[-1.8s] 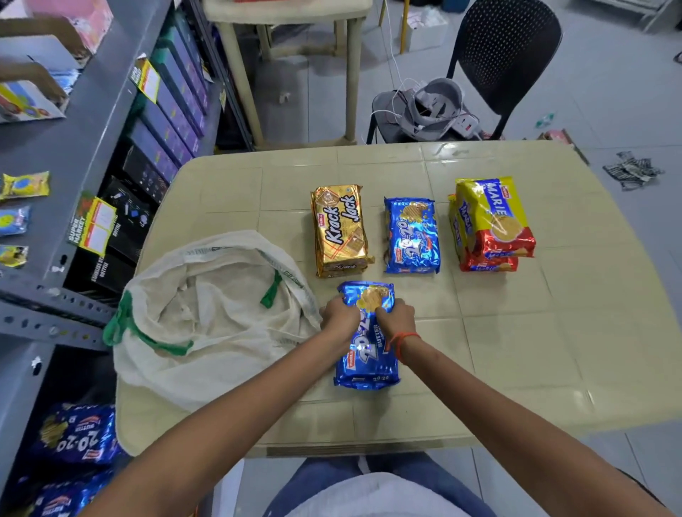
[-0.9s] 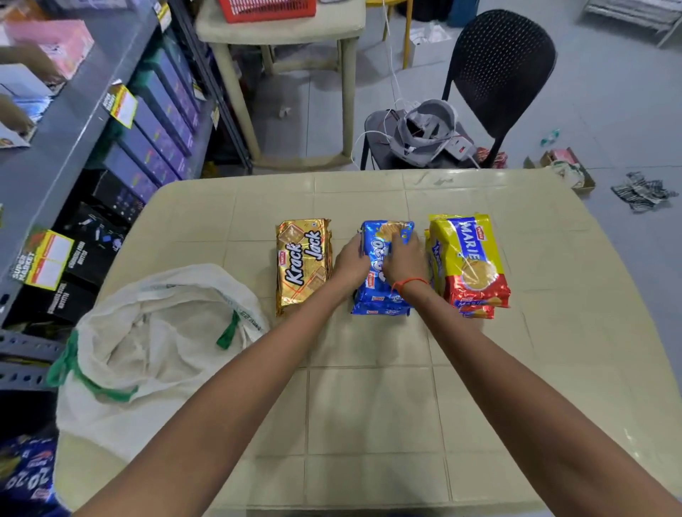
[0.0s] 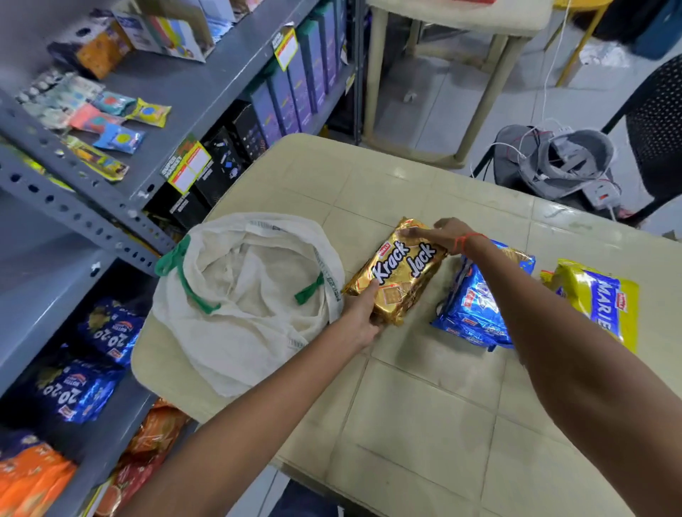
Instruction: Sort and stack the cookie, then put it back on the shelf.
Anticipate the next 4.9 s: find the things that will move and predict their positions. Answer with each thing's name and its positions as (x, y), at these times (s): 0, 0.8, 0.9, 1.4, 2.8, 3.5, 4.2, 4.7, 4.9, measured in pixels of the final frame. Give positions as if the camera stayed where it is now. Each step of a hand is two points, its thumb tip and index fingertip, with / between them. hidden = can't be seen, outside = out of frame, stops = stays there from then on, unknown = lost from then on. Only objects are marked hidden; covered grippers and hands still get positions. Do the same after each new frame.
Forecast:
blue 20-20 cookie packs: (480, 298) (480, 298) (480, 298) (480, 298) (480, 298) (480, 298) (486, 292) (453, 285) (449, 285)
gold Krack Jack cookie packs: (399, 271) (112, 293) (29, 326) outside outside stops
left hand: (380, 281)/(377, 287) outside/(9, 343) outside outside outside (382, 274)/(375, 269) (515, 259)/(483, 230) (497, 275)/(483, 261) (487, 279)/(475, 255)
right hand: (404, 232)/(427, 246) outside/(85, 279) outside outside outside (424, 291)/(421, 300) (481, 302)/(474, 314) (416, 299)/(418, 304) (416, 288)/(411, 307)

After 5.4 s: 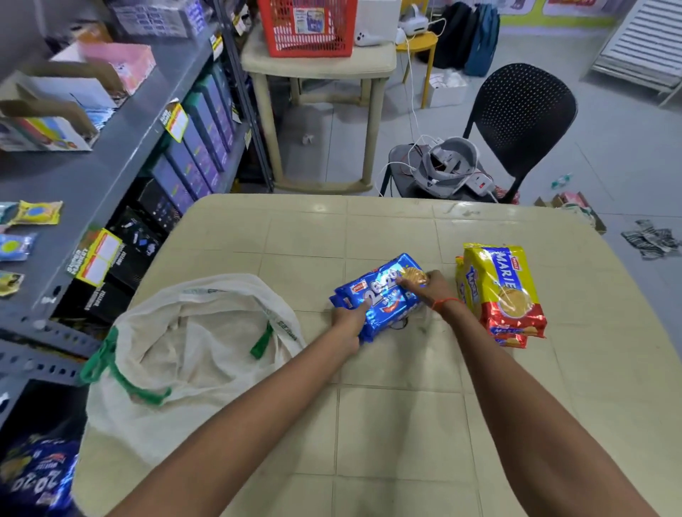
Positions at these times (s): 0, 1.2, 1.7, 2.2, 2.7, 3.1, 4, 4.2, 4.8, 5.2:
blue 20-20 cookie packs: (380, 295) outside outside outside outside stops
yellow Marie biscuit packs: (502, 291) (502, 291) (502, 291) (502, 291) (502, 291) (502, 291) (504, 293) (484, 295) (208, 320) outside
left hand: (372, 298)/(361, 305) outside unknown
right hand: (393, 280)/(418, 288) outside outside outside outside/(27, 443) (402, 283)/(385, 297) (511, 301)/(502, 315) (493, 302)/(488, 315) (221, 292)/(239, 304) outside

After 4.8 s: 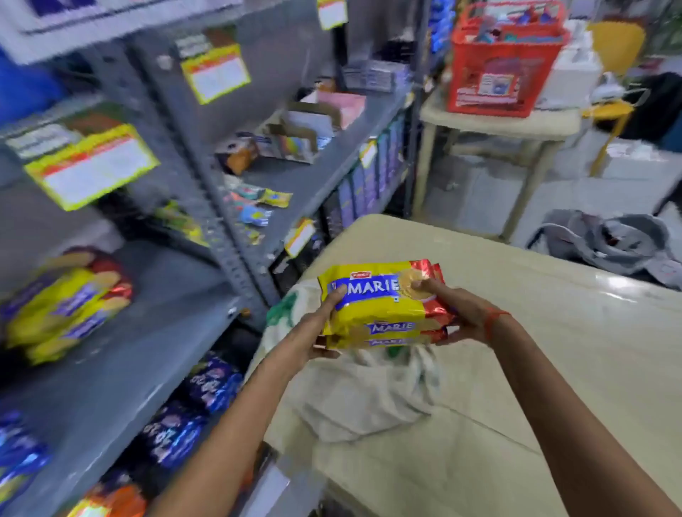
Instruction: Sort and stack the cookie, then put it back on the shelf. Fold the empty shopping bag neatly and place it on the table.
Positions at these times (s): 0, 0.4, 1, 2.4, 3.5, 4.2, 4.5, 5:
yellow Marie biscuit packs: (382, 303) (173, 328) (94, 337) (112, 336) stops
white cloth bag with green handles: (357, 384) (357, 384) (357, 384) (348, 358) (349, 377) (335, 375) (337, 374) (369, 292)
left hand: (335, 288)/(342, 307) (114, 333)/(143, 348) (49, 344)/(81, 365) (343, 301)/(347, 274) (316, 314)/(292, 315) (288, 271)/(285, 275) (254, 253)/(250, 263) (291, 146)/(301, 143)
right hand: (403, 283)/(405, 300) (196, 285)/(213, 298) (103, 289)/(141, 298) (351, 384)/(357, 366) (415, 389)/(449, 388) (459, 359)/(466, 359) (509, 399)/(523, 380) (591, 224)/(583, 225)

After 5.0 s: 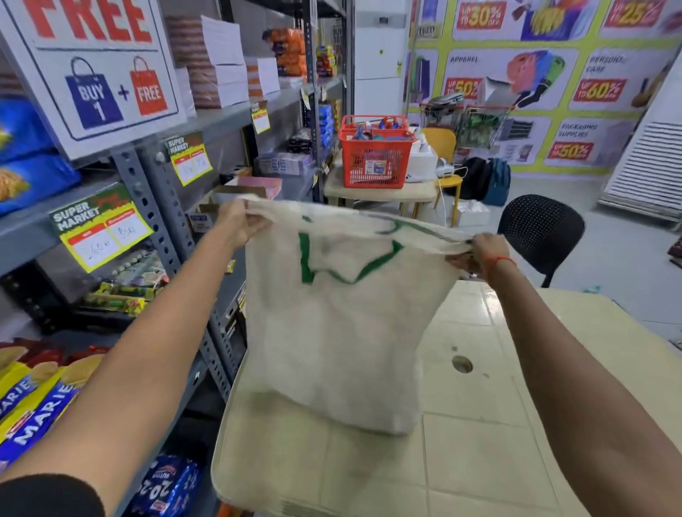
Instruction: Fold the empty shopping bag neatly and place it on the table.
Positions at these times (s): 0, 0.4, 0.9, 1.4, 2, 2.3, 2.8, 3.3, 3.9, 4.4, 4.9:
white cloth bag with green handles: (341, 309) (357, 244) (364, 317) (353, 384) (353, 333) (349, 342) (351, 365) (354, 411) (364, 411) (377, 407) (396, 411)
left hand: (258, 212)/(267, 209) (252, 144)/(260, 139) (251, 349)/(254, 358) (228, 437)/(224, 451) (285, 307)/(278, 299) (314, 388)/(312, 355) (292, 410)/(306, 391) (317, 473)/(299, 442) (294, 416)/(276, 413) (321, 374)/(297, 376) (361, 372)/(366, 352)
right hand: (464, 237)/(460, 241) (481, 189)/(482, 173) (486, 313)/(480, 319) (478, 435)/(486, 448) (429, 296)/(435, 294) (390, 380)/(392, 350) (411, 408)/(400, 394) (401, 461)/(410, 458) (315, 453)/(337, 427) (353, 446)/(344, 430) (426, 450)/(433, 436)

